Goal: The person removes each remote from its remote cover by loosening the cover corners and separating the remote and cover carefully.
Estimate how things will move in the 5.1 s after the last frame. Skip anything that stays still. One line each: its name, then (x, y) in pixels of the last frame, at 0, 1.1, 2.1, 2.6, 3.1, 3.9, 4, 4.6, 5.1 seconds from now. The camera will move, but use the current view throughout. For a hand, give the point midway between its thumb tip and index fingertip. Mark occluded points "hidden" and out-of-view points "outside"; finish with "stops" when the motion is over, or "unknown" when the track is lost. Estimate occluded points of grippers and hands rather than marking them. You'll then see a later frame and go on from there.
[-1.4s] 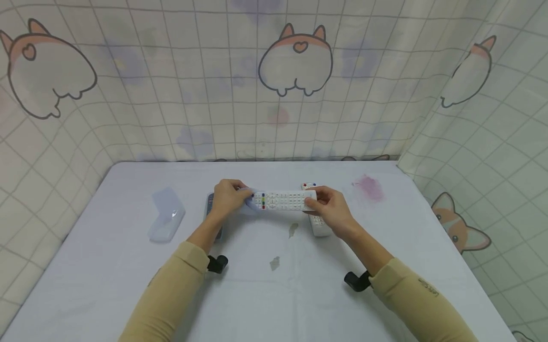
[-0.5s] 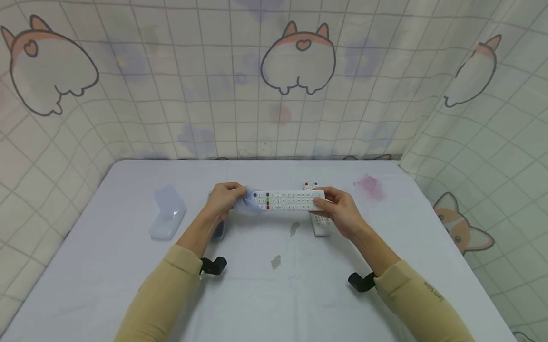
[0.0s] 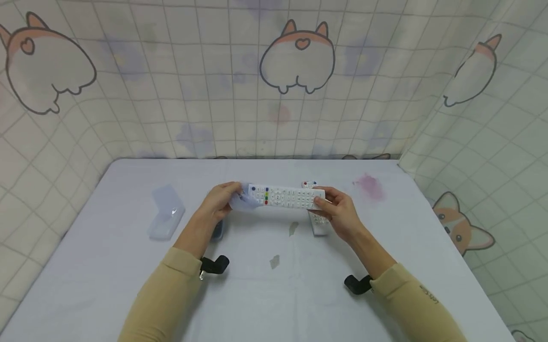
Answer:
white remote control: (287, 197) (310, 198) (290, 205) stops
translucent silicone remote cover: (245, 198) (243, 197) (198, 185) (172, 199) (158, 205) (143, 201) stops
black remote control: (218, 229) (218, 229) (218, 229) (218, 229) (218, 229) (218, 229) (218, 229) (219, 213) (219, 212)
translucent silicone remote cover: (218, 231) (218, 231) (218, 231) (218, 231) (218, 231) (218, 231) (218, 231) (219, 214) (219, 214)
left hand: (243, 188) (235, 186) (192, 177) (166, 189) (150, 196) (174, 191) (185, 193) (221, 205) (219, 203)
right hand: (311, 193) (318, 202) (298, 220) (301, 223) (300, 224) (296, 225) (296, 225) (293, 226) (291, 226)

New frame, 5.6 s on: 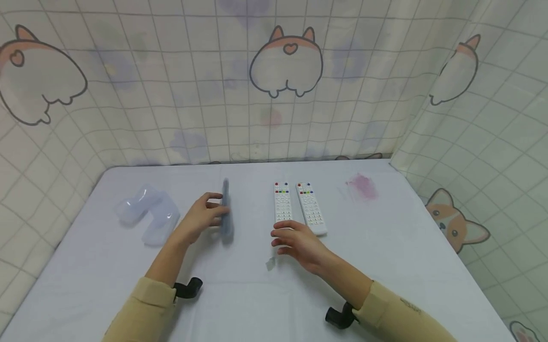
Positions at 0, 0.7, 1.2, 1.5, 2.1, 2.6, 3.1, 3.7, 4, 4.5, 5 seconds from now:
black remote control: (226, 211) (239, 207) (242, 207) (246, 209) (250, 212) (255, 216) (253, 213) (254, 208) (255, 202) (260, 210) (256, 216)
translucent silicone remote cover: (226, 211) (239, 207) (242, 206) (246, 207) (249, 210) (255, 216) (253, 213) (254, 208) (255, 202) (260, 211) (256, 218)
left hand: (227, 201) (235, 200) (238, 202) (244, 204) (248, 206) (249, 206) (248, 207) (249, 204) (250, 204) (251, 210) (247, 201)
right hand: (274, 228) (258, 227) (255, 225) (256, 226) (257, 227) (253, 225) (253, 223) (261, 210) (262, 203) stops

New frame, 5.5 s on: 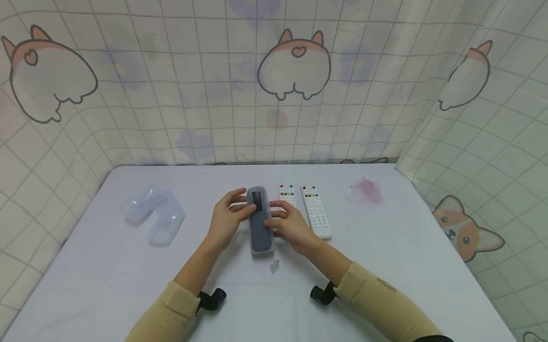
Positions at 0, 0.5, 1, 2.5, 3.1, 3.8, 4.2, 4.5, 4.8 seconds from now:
left hand: (251, 196) (253, 193) (254, 192) (261, 202) (258, 201) (253, 196) (255, 198) (254, 205) (254, 206)
right hand: (266, 211) (264, 208) (265, 193) (273, 194) (272, 193) (274, 195) (272, 197) (270, 203) (272, 210)

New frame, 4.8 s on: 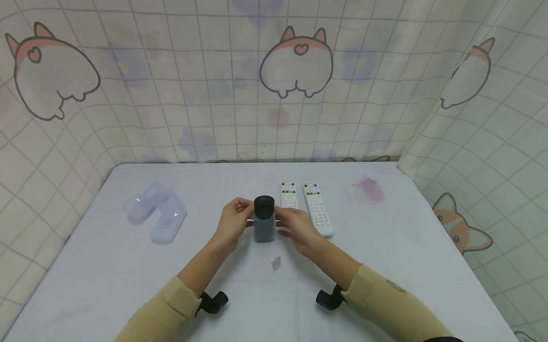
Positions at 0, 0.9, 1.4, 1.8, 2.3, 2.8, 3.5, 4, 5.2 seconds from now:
black remote control: (265, 217) (262, 213) (259, 207) (261, 206) (260, 205) (259, 206) (259, 208) (260, 207) (268, 209)
translucent silicone remote cover: (265, 226) (262, 225) (259, 219) (261, 218) (260, 220) (259, 222) (260, 224) (260, 223) (246, 207)
left hand: (256, 203) (253, 207) (251, 204) (252, 204) (251, 206) (250, 211) (249, 215) (250, 214) (246, 208)

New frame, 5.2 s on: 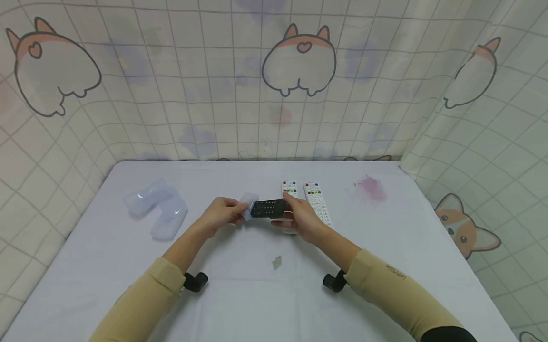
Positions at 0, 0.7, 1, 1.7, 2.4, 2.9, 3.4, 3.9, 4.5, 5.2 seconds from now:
translucent silicone remote cover: (247, 206) (248, 207) (248, 208) (248, 208) (246, 203) (247, 201) (246, 200) (245, 198) stops
left hand: (248, 207) (246, 207) (248, 202) (249, 202) (247, 197) (247, 196) (246, 194) (245, 193) stops

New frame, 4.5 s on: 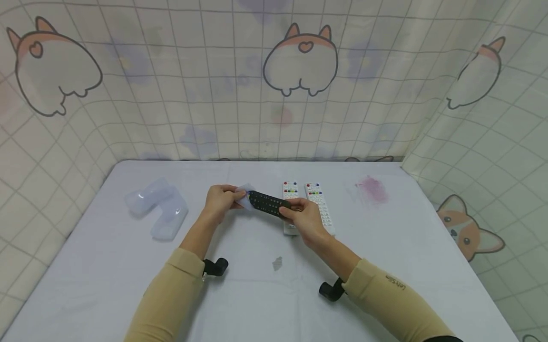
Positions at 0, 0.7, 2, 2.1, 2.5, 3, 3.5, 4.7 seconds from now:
black remote control: (271, 204) (273, 207) (289, 193) (290, 192) (297, 195) (293, 196) (282, 202) hidden
translucent silicone remote cover: (244, 197) (242, 197) (224, 188) (223, 188) (224, 186) (215, 188) (208, 186) hidden

